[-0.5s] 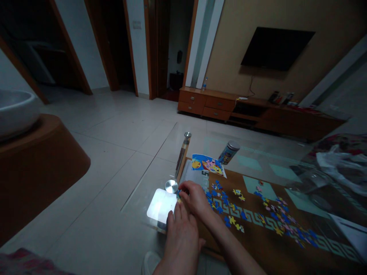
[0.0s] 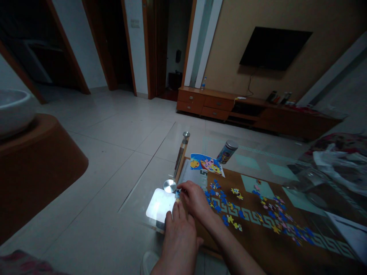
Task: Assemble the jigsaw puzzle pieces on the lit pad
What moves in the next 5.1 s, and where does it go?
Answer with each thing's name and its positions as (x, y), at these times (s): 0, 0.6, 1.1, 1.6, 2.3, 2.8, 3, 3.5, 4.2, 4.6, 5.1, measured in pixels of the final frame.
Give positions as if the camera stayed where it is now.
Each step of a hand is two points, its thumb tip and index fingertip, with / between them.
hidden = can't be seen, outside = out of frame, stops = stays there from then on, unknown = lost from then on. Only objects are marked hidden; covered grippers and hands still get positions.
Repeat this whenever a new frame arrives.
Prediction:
blue and white puzzle piece: (177, 194) (174, 195) (181, 193) (202, 192) (202, 192) (202, 192) hidden hidden hidden hidden hidden
blue puzzle piece: hidden hidden hidden hidden hidden (210, 195) (194, 200) (185, 201) (183, 203) stops
left hand: (198, 237)/(189, 211) (196, 236)/(189, 212) (194, 236)/(190, 213) (190, 224)/(189, 211) (221, 262)/(223, 249) (228, 268)/(225, 251) (217, 256)/(212, 244) (201, 245)/(196, 229) (184, 232)/(184, 217) (175, 207)/(177, 199) (173, 205)/(178, 201)
right hand: (183, 193)/(176, 190) (179, 199)/(172, 196) (185, 197)/(179, 196) (210, 208)/(205, 209) (228, 204)/(226, 200) (214, 197)/(210, 197) (198, 200)/(193, 199) (191, 202)/(184, 200) (186, 204)/(183, 201) (188, 205)/(185, 200) (187, 207)/(185, 204)

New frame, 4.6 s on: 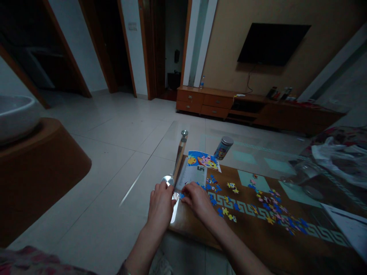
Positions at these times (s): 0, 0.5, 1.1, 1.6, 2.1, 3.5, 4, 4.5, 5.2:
blue puzzle piece: (181, 196) (181, 199) (181, 200) (181, 199) (179, 198) (221, 213) (224, 208) hidden hidden
left hand: (172, 201)/(174, 193) (171, 199)/(175, 194) (171, 199)/(175, 195) (171, 200)/(175, 195) (170, 199)/(175, 196) (198, 216)/(200, 212) (200, 214)/(202, 213) (201, 214)/(202, 213) (172, 198)/(175, 193)
right hand: (184, 199)/(182, 194) (184, 200)/(182, 197) (184, 202)/(181, 198) (185, 201)/(181, 197) (183, 200)/(180, 198) (225, 215)/(223, 211) (224, 211)/(222, 207) (216, 205)/(215, 202) (226, 216)/(218, 214)

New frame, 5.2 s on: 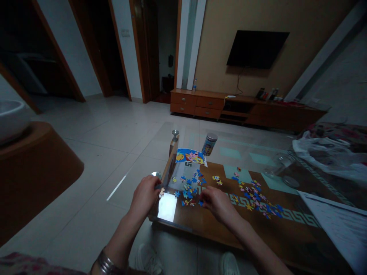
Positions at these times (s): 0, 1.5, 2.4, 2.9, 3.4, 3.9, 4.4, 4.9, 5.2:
blue puzzle piece: (200, 193) (165, 192) (178, 193) hidden hidden hidden hidden hidden hidden
left hand: (157, 190)/(161, 186) (159, 191)/(162, 189) (156, 192)/(162, 190) (157, 192)/(162, 191) (162, 190)/(164, 189) (186, 193)/(189, 188) (205, 171)/(201, 160) (203, 168)/(198, 164) (206, 169)/(202, 163)
right hand: (207, 205)/(201, 203) (170, 194)/(167, 190) (188, 199)/(183, 200) (177, 186)/(172, 184) (199, 183)/(196, 177) (212, 200)/(206, 191) (231, 198)/(221, 187) (227, 202)/(217, 195) (226, 201)/(214, 194)

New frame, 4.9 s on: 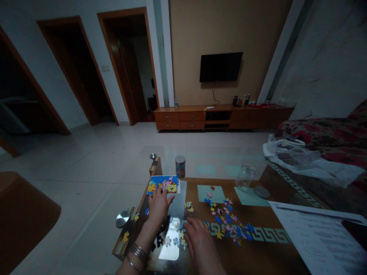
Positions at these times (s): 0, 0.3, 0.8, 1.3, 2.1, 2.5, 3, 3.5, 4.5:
left hand: (171, 196)/(168, 192) (173, 197)/(170, 190) (173, 202)/(174, 195) (181, 229)/(190, 222) (175, 237)/(183, 227) (179, 241)/(186, 230) (178, 238)/(186, 231) (178, 238)/(187, 230) (186, 223)/(190, 209)
right hand: (190, 235)/(181, 227) (188, 234)/(179, 228) (184, 235)/(176, 232) (212, 210)/(205, 204) (203, 207)/(197, 204) (198, 211)/(192, 215) (230, 200)/(227, 199) (211, 206)/(206, 201) (198, 206)/(194, 201)

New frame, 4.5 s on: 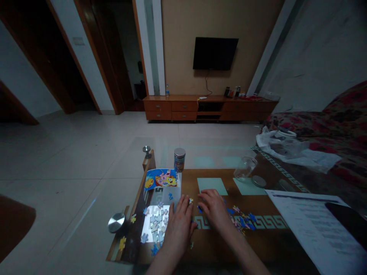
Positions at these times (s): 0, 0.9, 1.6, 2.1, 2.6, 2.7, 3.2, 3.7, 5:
left hand: (190, 220)/(194, 204) (185, 222)/(187, 210) stops
right hand: (202, 201)/(197, 197) (202, 206)/(193, 203) (191, 209)/(186, 207) (192, 207)/(186, 206) (193, 205)/(186, 204) (192, 206)/(186, 204) (193, 206)/(186, 205) (193, 206)/(188, 207) (194, 208)/(186, 210)

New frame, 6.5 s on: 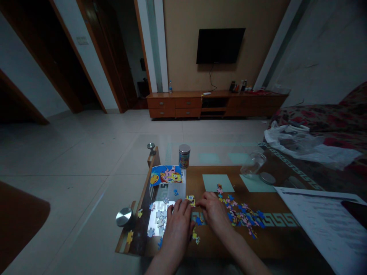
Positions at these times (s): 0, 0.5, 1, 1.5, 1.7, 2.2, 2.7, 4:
left hand: (190, 220)/(193, 206) (190, 221)/(193, 206) (190, 220)/(193, 206) (190, 220)/(194, 207) (189, 219)/(193, 209) (188, 217)/(193, 210) (188, 217)/(193, 210) (204, 258)/(212, 255)
right hand: (203, 204)/(195, 208) (203, 204)/(196, 208) (202, 205)/(194, 208) (203, 205)/(194, 208) (203, 205)/(194, 208) (202, 204)/(194, 208) (202, 205)/(194, 208) (224, 189)/(217, 186)

